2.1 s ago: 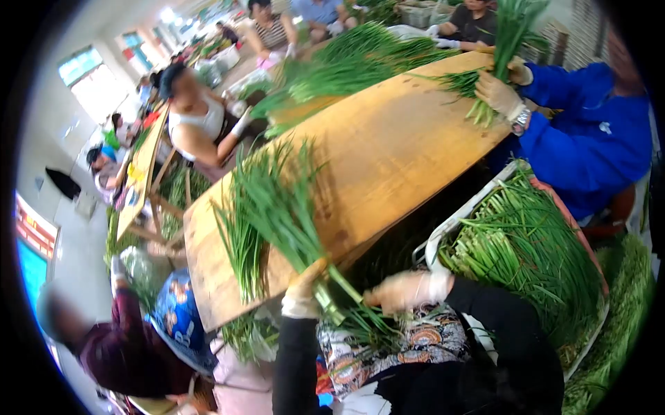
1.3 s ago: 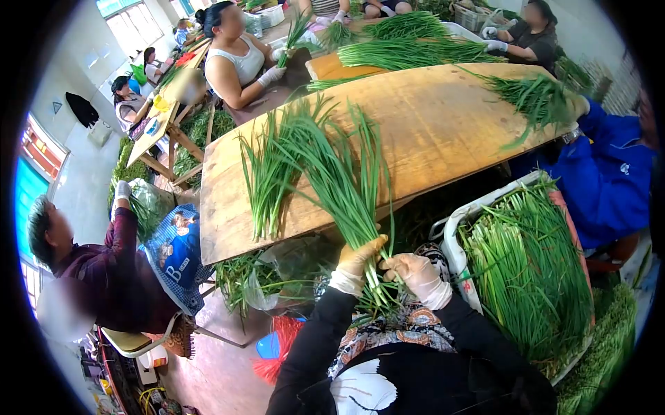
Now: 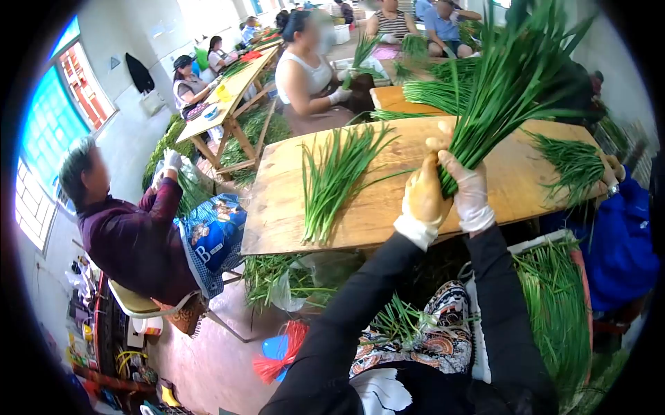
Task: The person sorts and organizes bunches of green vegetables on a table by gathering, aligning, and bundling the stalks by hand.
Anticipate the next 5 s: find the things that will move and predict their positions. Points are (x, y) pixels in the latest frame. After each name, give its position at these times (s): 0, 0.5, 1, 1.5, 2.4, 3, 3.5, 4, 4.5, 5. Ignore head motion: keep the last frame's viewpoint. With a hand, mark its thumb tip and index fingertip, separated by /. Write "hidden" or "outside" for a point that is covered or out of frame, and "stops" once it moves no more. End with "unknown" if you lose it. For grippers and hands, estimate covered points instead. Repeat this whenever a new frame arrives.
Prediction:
bunch of trimmed green chives: (494, 109) (402, 127) (365, 182) (357, 178) (439, 107) (498, 156) (492, 162) stops
small bunch of green chives: (332, 185) (332, 185) (320, 192) (348, 177) (437, 106) (491, 156) (487, 163) stops
clump of leaf trimmings: (398, 322) (398, 322) (398, 322) (398, 322) (398, 322) (398, 322) (386, 307) hidden hidden hidden
left hand: (449, 197)/(430, 160) (376, 186)/(401, 178) (303, 193)/(282, 190) (354, 192)/(376, 194) (350, 102)/(371, 89) (343, 302)/(347, 294) (283, 340)/(286, 340) (290, 356)/(295, 354) (349, 308)/(354, 307) (486, 290)/(490, 283)
right hand: (439, 163)/(438, 143) (380, 180)/(385, 176) (364, 196)/(373, 189) (354, 206)/(382, 188) (497, 178)/(498, 137) (498, 202)/(518, 169) (417, 297)/(412, 299) (448, 254)/(448, 251) (428, 334)/(425, 323) (505, 376)/(505, 369)

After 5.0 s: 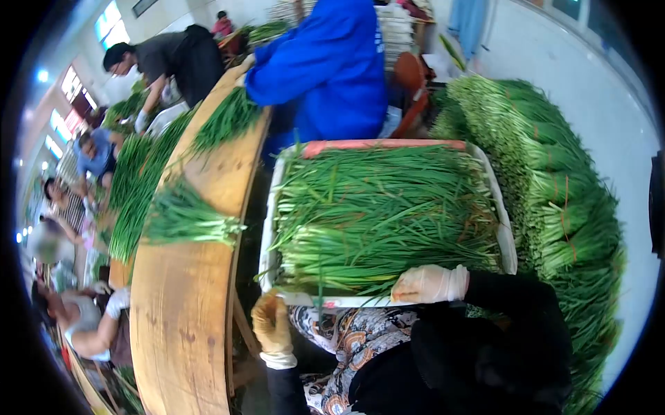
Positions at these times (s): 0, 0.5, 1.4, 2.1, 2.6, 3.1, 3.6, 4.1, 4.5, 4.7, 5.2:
handful of loose chive leaves: hidden hidden (474, 210) (494, 169) (419, 232) (355, 202) hidden hidden hidden hidden hidden
bunch of untrimmed green chives: hidden hidden hidden hidden hidden (341, 261) (341, 261) (355, 257) (347, 257) (365, 241) (392, 197)
left hand: (289, 308)/(283, 300) (301, 242)/(280, 213) (271, 221)/(284, 218) (289, 266)/(299, 258) (419, 276)/(400, 270) (352, 238)/(353, 231) (307, 281)/(276, 268) (296, 241)/(290, 238) (317, 231)/(306, 213) (357, 244)/(314, 209) (364, 249)/(324, 214)
right hand: (403, 298)/(396, 292) (360, 193)/(353, 177) (484, 276)/(485, 244) (510, 201)/(507, 201) (404, 326)/(404, 311) (388, 314)/(377, 310) (319, 267)/(299, 213) (327, 240)/(316, 215) (312, 260)/(295, 197) (324, 230)/(308, 181) (368, 175)/(349, 134)

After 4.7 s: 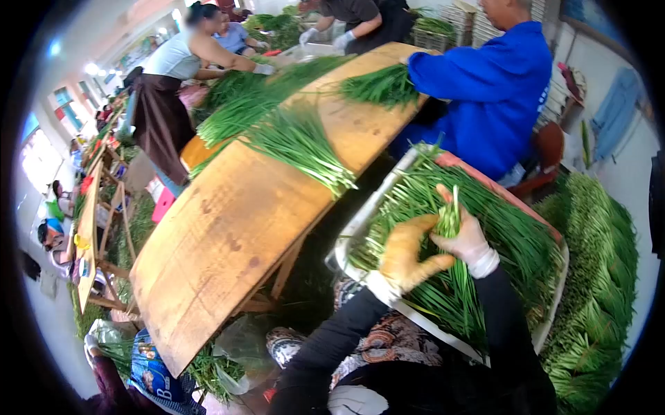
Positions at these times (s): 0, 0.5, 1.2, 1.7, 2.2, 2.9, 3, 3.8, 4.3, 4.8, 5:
bunch of untrimmed green chives: (459, 270) (505, 249) (605, 98) (145, 231) (172, 297) (173, 305) stops
single green chive stalk: hidden hidden hidden hidden hidden hidden (208, 337) (302, 324) (290, 330) (276, 333) (284, 329)
left hand: (462, 269)/(442, 219) (454, 277)/(443, 227) (418, 248)/(423, 220) (110, 306)/(117, 293) (170, 323)/(142, 320) (182, 353)/(156, 346) (195, 351)/(168, 340) (290, 338)/(267, 312) (291, 334)/(298, 335) (269, 342)/(275, 341) (279, 332)/(285, 329)
right hand: (435, 240)/(448, 192) (501, 219)/(502, 176) (541, 98)/(512, 28) (157, 350)/(151, 357) (193, 353)/(182, 361) (207, 350)/(209, 335) (213, 346)/(217, 338) (293, 309)/(299, 302) (303, 319)/(305, 315) (308, 302)/(296, 285) (285, 315)/(280, 308)

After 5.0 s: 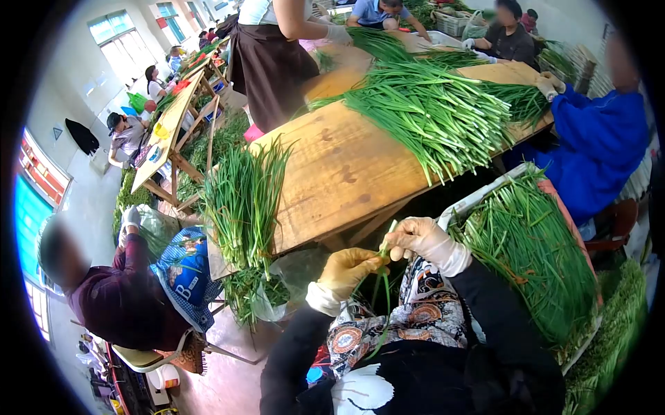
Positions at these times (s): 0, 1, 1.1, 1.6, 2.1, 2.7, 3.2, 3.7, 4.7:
single green chive stalk: (381, 259) (394, 230) (396, 277) hidden hidden hidden hidden hidden hidden
red plastic tie strip: hidden hidden hidden hidden hidden hidden (232, 372) (201, 303) (376, 217)
left hand: (373, 262)/(378, 262) (323, 286)/(330, 282) (335, 306)/(342, 301) (321, 319)/(328, 314) (271, 373)/(278, 374) (282, 358)/(275, 359) (251, 377)/(256, 376) (209, 316)/(220, 308) (328, 252)/(335, 240)
right hand: (394, 245)/(388, 238) (433, 237)/(417, 235) (417, 291)/(413, 293) (401, 259)/(405, 255) (351, 260)/(364, 260) (318, 297)/(325, 295) (311, 314)/(317, 312) (260, 316)/(253, 301) (366, 217)/(357, 228)

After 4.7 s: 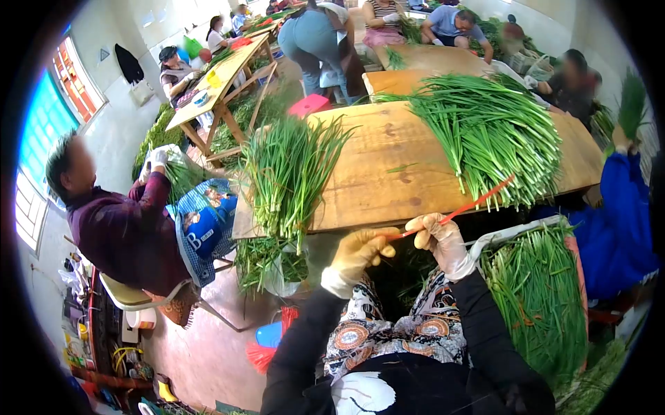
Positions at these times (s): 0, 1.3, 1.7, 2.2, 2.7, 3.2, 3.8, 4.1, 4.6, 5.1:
red plastic tie strip: (442, 220) (413, 159) stops
thick bunch of green chives: hidden hidden hidden hidden (484, 101) (476, 121) (450, 127) (440, 127) (426, 123) (410, 97)
left hand: (383, 240)/(390, 230) (444, 161)/(431, 148) (471, 167)/(460, 153) (479, 148)/(474, 158) (497, 108)/(500, 126) (478, 136)/(479, 140) (473, 170)/(439, 129) (446, 163)/(411, 121) (421, 127)/(430, 133) (402, 106)/(414, 111)
right hand: (432, 217)/(416, 225) (517, 96)/(518, 78) (547, 103)/(548, 103) (528, 126)/(531, 101) (498, 143)/(498, 124) (515, 145)/(509, 118) (482, 156)/(482, 118) (497, 160)/(495, 121) (496, 157)/(491, 121) (473, 170)/(468, 155)

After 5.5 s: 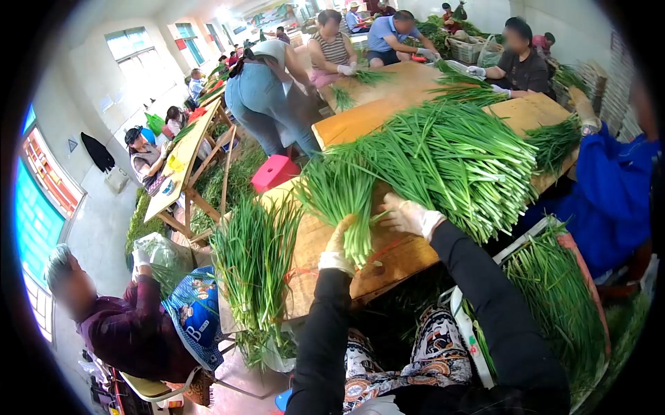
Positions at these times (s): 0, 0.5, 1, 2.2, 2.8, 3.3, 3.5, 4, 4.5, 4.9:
thick bunch of green chives: (346, 202) (323, 196) (394, 203) (404, 227) (331, 91) (309, 146) (302, 144) (287, 160) (333, 196) (337, 198)
left hand: (350, 218)/(361, 216) (320, 225)/(336, 215) (420, 266)/(386, 218) (362, 224)/(386, 235) (346, 134)/(331, 107) (333, 210)/(324, 184) (328, 202)/(320, 182) (299, 166)/(301, 160) (331, 208)/(324, 209) (321, 225)/(325, 223)
right hand: (393, 192)/(383, 211) (412, 180)/(404, 194) (391, 212)/(386, 221) (421, 252)/(397, 253) (330, 184)/(325, 137) (321, 217)/(315, 193) (314, 206)/(310, 189) (334, 239)/(324, 214) (336, 233)/(335, 233) (342, 233)/(339, 234)

